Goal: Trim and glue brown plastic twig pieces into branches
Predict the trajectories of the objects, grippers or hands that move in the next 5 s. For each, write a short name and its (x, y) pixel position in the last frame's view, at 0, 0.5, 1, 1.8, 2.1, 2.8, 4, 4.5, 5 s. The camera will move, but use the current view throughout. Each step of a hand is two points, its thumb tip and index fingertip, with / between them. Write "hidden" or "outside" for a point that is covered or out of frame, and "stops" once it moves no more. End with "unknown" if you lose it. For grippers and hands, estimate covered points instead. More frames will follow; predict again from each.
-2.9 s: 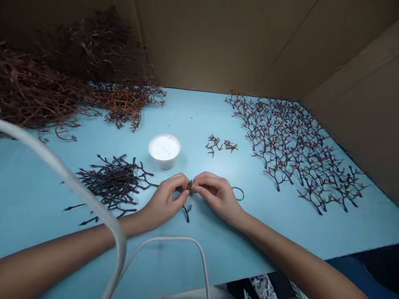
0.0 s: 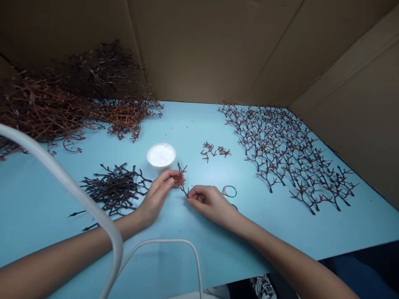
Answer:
dark brown plastic twig: (183, 182) (181, 181) (176, 180) (175, 175) (184, 177) (184, 177) (191, 181) (195, 187) (201, 192)
small reddish-brown sprig: hidden hidden hidden (209, 167) (197, 178) (191, 185) hidden hidden hidden
left hand: (176, 178)/(180, 178) (187, 189)/(186, 190) (186, 186)/(184, 186) (186, 185)/(181, 185) (187, 188)/(185, 189) (188, 188)/(184, 189) (187, 196)/(190, 183) (184, 191)/(184, 167) (188, 195)/(191, 199)
right hand: (187, 203)/(187, 206) (185, 198)/(184, 203) (210, 163)/(204, 159) (213, 165)/(209, 169) (199, 177)/(198, 182) (191, 183)/(192, 185) (211, 157)/(205, 159) (211, 161)/(207, 162) (206, 163)/(205, 163)

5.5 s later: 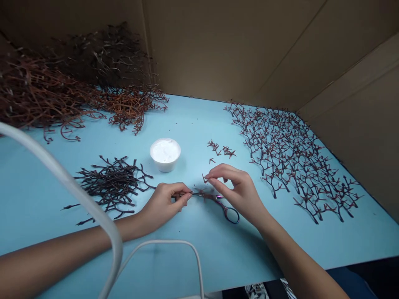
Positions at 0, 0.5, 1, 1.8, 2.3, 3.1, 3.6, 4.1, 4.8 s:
dark brown plastic twig: (199, 193) (193, 187) (191, 186) (191, 185) (200, 183) (206, 201) (298, 224) (294, 203) (295, 210)
small reddish-brown sprig: (204, 178) (194, 183) (192, 183) (191, 183) hidden hidden hidden hidden hidden
left hand: (190, 195)/(191, 201) (187, 193)/(187, 195) (188, 192)/(188, 192) (187, 191)/(187, 193) (186, 189)/(185, 166) (190, 210)/(181, 171) (199, 227)/(196, 185) (200, 226)/(206, 198) unknown
right hand: (210, 176)/(206, 182) (198, 184)/(192, 185) (196, 185)/(190, 186) (194, 185)/(190, 189) (226, 181)/(217, 179) (195, 219)/(190, 221) (275, 225)/(260, 226) (299, 215)/(291, 217) (170, 291)/(171, 234)

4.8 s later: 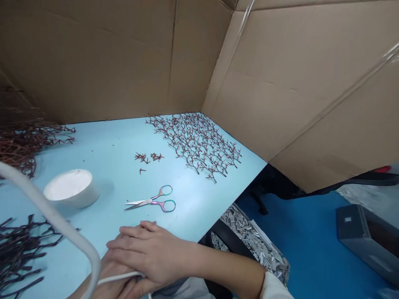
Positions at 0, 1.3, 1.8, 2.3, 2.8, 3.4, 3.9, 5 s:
dark brown plastic twig: hidden hidden hidden (53, 175) (44, 196) (44, 198) (41, 191) (52, 187)
right hand: outside/(102, 258) (149, 228)/(138, 233) (69, 227)/(75, 223) (80, 171)/(88, 180) (75, 176)/(76, 184) (71, 180)/(76, 190) (71, 172)/(71, 178) (78, 168)/(72, 178)

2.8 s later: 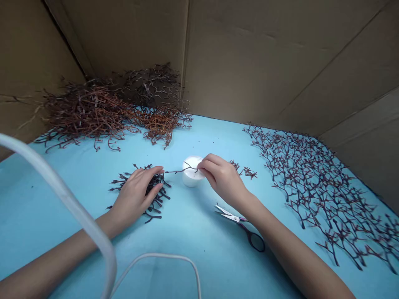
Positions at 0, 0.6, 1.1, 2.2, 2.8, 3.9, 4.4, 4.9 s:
dark brown plastic twig: (181, 170) (181, 172) (187, 169) (190, 168) (192, 169) (197, 171) (200, 161) (194, 165)
left hand: (163, 184)/(163, 172) (163, 178)/(166, 178) (169, 172)/(171, 172) (171, 172)/(176, 174) (174, 174)/(180, 175) (175, 173)/(182, 179) (180, 168)/(186, 168) (170, 167)/(179, 168)
right hand: (203, 166)/(198, 172) (199, 168)/(196, 176) (208, 165)/(202, 168) (211, 163)/(201, 167) (211, 163)/(203, 169) (212, 165)/(203, 167) (221, 157)/(210, 158) (212, 167)/(208, 167)

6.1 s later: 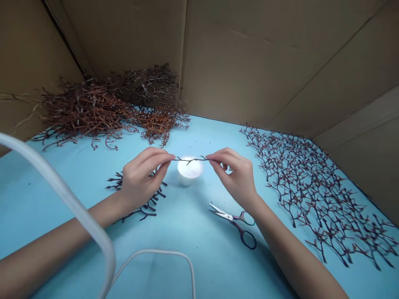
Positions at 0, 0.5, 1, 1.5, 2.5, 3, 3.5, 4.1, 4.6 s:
dark brown plastic twig: (190, 159) (210, 183) (215, 181) (217, 175) (222, 176) (222, 179) (222, 182) (227, 188) (220, 190)
small reddish-brown sprig: hidden (235, 185) (235, 185) (228, 180) (219, 187) (216, 189) hidden hidden hidden
left hand: (167, 159)/(174, 159) (217, 204)/(222, 203) (222, 199)/(226, 204) (218, 189)/(217, 200) (213, 185)/(209, 197) (213, 188)/(210, 200) (214, 189)/(209, 202) (218, 193)/(220, 198) (219, 199)/(219, 201)
right hand: (214, 159)/(205, 161) (221, 202)/(214, 201) (221, 204)/(215, 203) (229, 181)/(227, 181) (219, 186)/(216, 187) (216, 190)/(214, 190) (236, 176)/(229, 179) (237, 178)/(232, 185) (246, 172)/(234, 170)

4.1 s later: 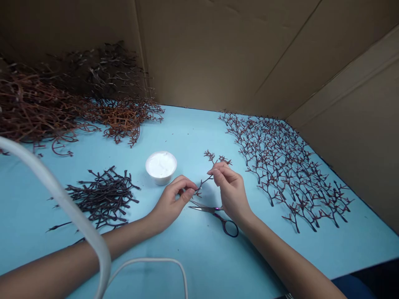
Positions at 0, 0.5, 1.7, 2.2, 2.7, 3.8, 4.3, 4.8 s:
dark brown plastic twig: (203, 182) (198, 185) (201, 186) (201, 187) (202, 189) (210, 201) (204, 213) (200, 206)
small reddish-brown sprig: hidden (215, 158) (211, 192) (208, 192) (204, 194) hidden hidden hidden
left hand: (195, 189)/(198, 192) (197, 194)/(197, 196) (195, 193)/(195, 195) (194, 193)/(193, 198) (193, 193)/(193, 199) (201, 206)/(207, 199) (203, 207)/(206, 214) (201, 202)/(201, 208)
right hand: (213, 169)/(209, 177) (221, 162)/(210, 161) (214, 193)/(208, 189) (214, 195)/(210, 189) (209, 195)/(202, 193) (216, 188)/(216, 193) (205, 194)/(204, 202) (225, 168)/(225, 167)

